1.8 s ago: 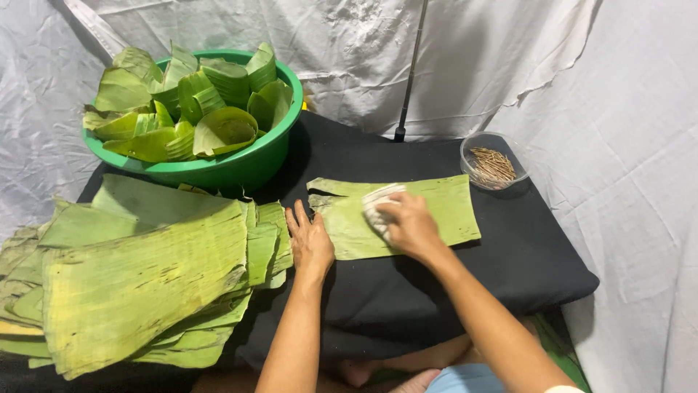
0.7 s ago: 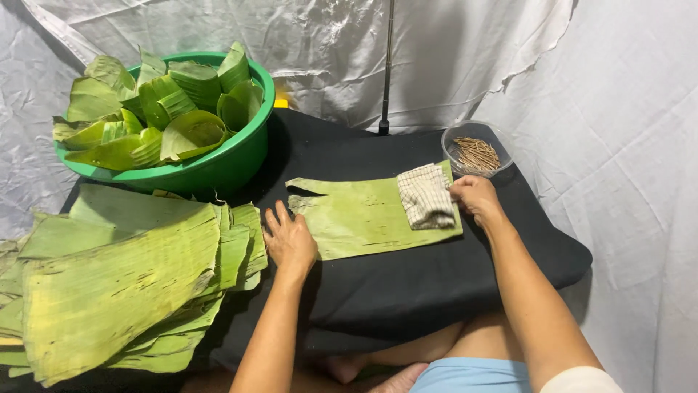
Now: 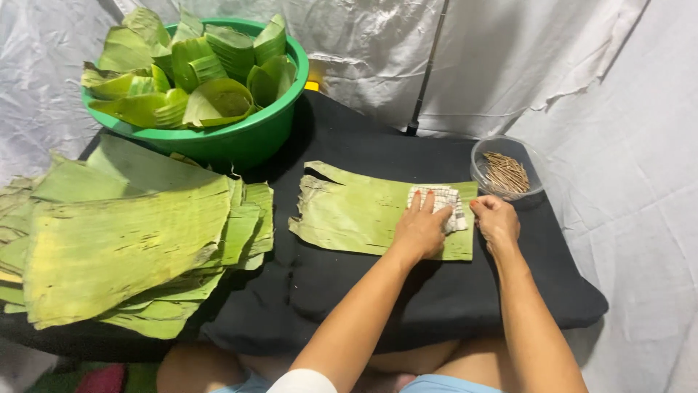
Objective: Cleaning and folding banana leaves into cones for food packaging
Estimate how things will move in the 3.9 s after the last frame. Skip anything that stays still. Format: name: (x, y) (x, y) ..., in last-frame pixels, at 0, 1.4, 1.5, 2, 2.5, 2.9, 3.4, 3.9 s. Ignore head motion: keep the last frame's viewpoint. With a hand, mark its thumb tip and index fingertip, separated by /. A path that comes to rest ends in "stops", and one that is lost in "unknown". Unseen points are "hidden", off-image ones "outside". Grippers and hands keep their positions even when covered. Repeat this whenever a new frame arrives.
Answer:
white checkered cloth: (436, 209) (355, 216) (329, 217) (347, 220) (441, 232) (439, 238) (484, 246) (496, 250)
left hand: (442, 236)/(451, 210) (356, 230)/(364, 222) (333, 232)/(338, 224) (349, 239)/(355, 227) (440, 252)/(447, 243) (342, 218)/(347, 200) (342, 222)/(337, 201) (313, 179)/(313, 160)
right hand: (471, 203)/(472, 201) (475, 208)/(475, 204) (475, 207)/(475, 204) (475, 206)/(474, 203) (474, 205)/(473, 202) (466, 200)/(479, 195) (473, 240)/(478, 213) (469, 199)/(479, 184)

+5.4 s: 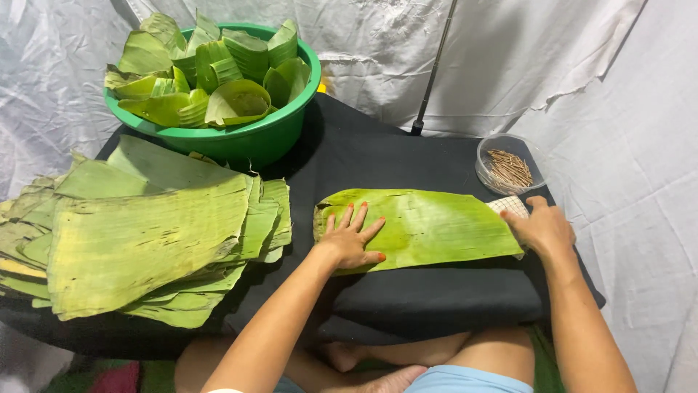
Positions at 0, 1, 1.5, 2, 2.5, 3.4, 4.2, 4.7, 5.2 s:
green banana leaf with a frayed end: (414, 228) (429, 232) (433, 233) (423, 232) (423, 232) (422, 233) (427, 231) (424, 234) (418, 233)
white checkered cloth: (513, 212) (416, 208) (367, 207) (426, 207) (460, 233) (445, 207) (393, 213) (392, 214) (431, 243)
left hand: (384, 257)/(384, 218) (356, 248)/(346, 212) (355, 248)/(345, 213) (354, 249)/(345, 211) (354, 249)/(345, 212) (354, 250)/(345, 212) (421, 238)/(415, 209) (415, 240)/(413, 212) (445, 276)/(451, 246)

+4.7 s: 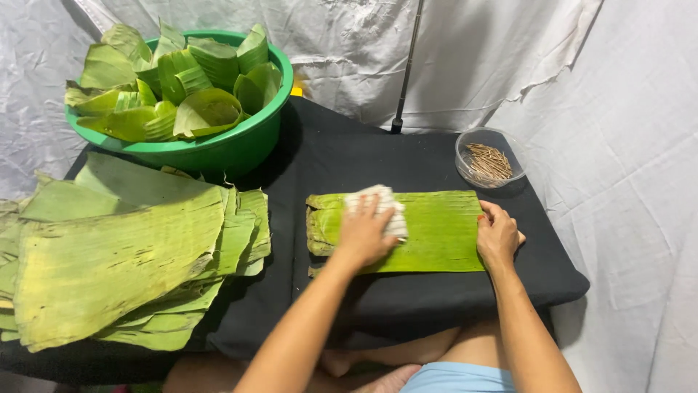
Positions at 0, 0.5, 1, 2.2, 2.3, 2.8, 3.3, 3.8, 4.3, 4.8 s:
green banana leaf with a frayed end: (409, 231) (402, 231) (409, 231) (399, 233) (399, 233) (407, 232) (405, 234) (414, 168) (394, 223) (395, 225)
white checkered cloth: (375, 214) (415, 241) (384, 238) (430, 224) (428, 224) (523, 211) (529, 221) stops
left hand: (399, 239)/(396, 211) (431, 273)/(435, 242) (397, 266)/(404, 238) (372, 240)/(364, 204) (360, 245)/(348, 211) (344, 236)/(341, 214) (315, 220)/(314, 191) (309, 174)/(298, 140) (310, 216)/(324, 219) (356, 242)/(356, 215)
right hand: (482, 218)/(479, 204) (483, 217)/(481, 204) (482, 217)/(481, 203) (467, 211)/(472, 195) (427, 215)/(434, 201) (507, 227)/(497, 208) (484, 215)/(484, 199) (517, 178)/(524, 165) (484, 226)/(473, 224) (464, 214)/(479, 190)

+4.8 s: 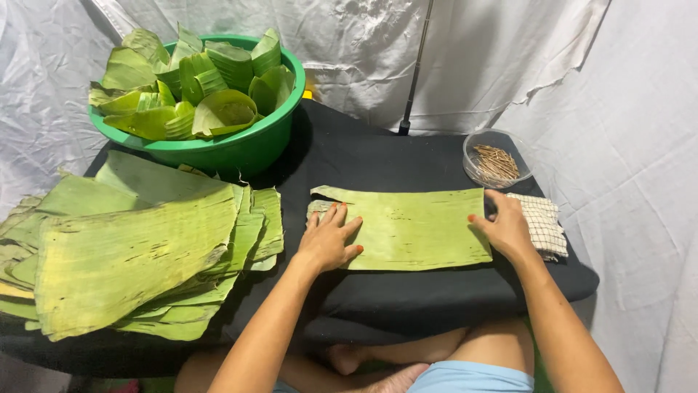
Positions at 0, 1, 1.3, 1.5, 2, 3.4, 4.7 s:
green banana leaf with a frayed end: (401, 229) (391, 208) (397, 231) (395, 235) (391, 235) (400, 223) (400, 237)
left hand: (364, 246)/(363, 219) (364, 235)/(345, 212) (355, 244)/(353, 219) (360, 220)/(350, 212) (359, 215)/(365, 202) (367, 211)/(373, 199) (360, 210)/(373, 196)
right hand: (470, 219)/(484, 196) (458, 230)/(441, 242) (439, 223)/(443, 216) (431, 229)/(432, 220) (440, 205)/(443, 199) (427, 207)/(433, 191) (433, 218)/(439, 201)

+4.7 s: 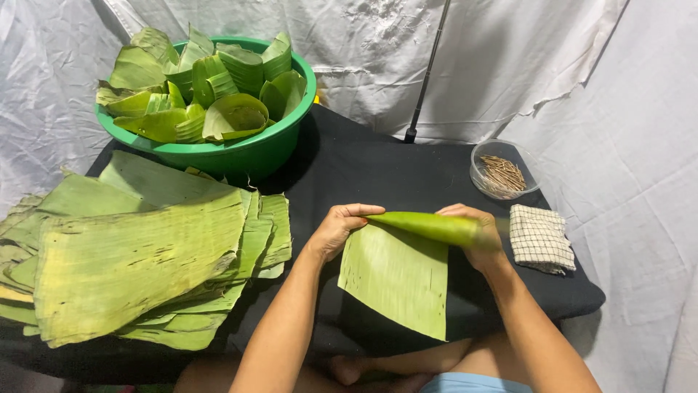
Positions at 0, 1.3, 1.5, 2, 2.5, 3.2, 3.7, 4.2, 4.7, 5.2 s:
green banana leaf with a frayed end: (406, 249) (407, 249) (408, 250) (410, 238) (416, 240) (404, 224) (388, 196) (392, 193) (376, 190) (373, 184)
left hand: (366, 221)/(379, 206) (366, 220)/(372, 207) (366, 222)/(372, 211) (370, 226)/(370, 207) (382, 246)/(388, 226) (395, 246)/(402, 229) (383, 218)/(383, 213) (379, 206)/(386, 203) (375, 209)/(350, 176) (378, 210)/(344, 176)
right hand: (439, 231)/(445, 214) (440, 247)/(432, 216) (441, 241)/(434, 220) (442, 224)/(439, 190) (440, 223)/(435, 213) (425, 188)/(413, 169) (408, 215)/(420, 178) (404, 201)/(422, 189) (388, 197)/(399, 181) (384, 219)/(397, 183)

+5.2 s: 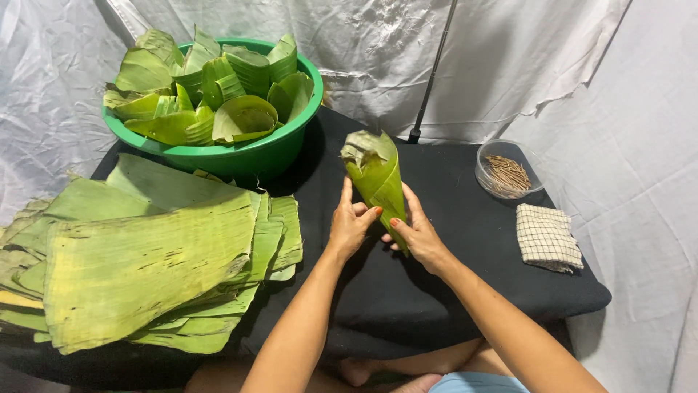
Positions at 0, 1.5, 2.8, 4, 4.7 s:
green banana leaf with a frayed end: (377, 183) (396, 199) (443, 174) stops
left hand: (383, 209)/(348, 176) (407, 209)/(399, 202) (450, 185)/(443, 179) (445, 184)/(439, 180) (445, 177)/(444, 179)
right hand: (389, 218)/(401, 182) (449, 207)/(449, 198) (496, 189)/(501, 188) (459, 190)/(459, 184) (457, 190)/(459, 190)

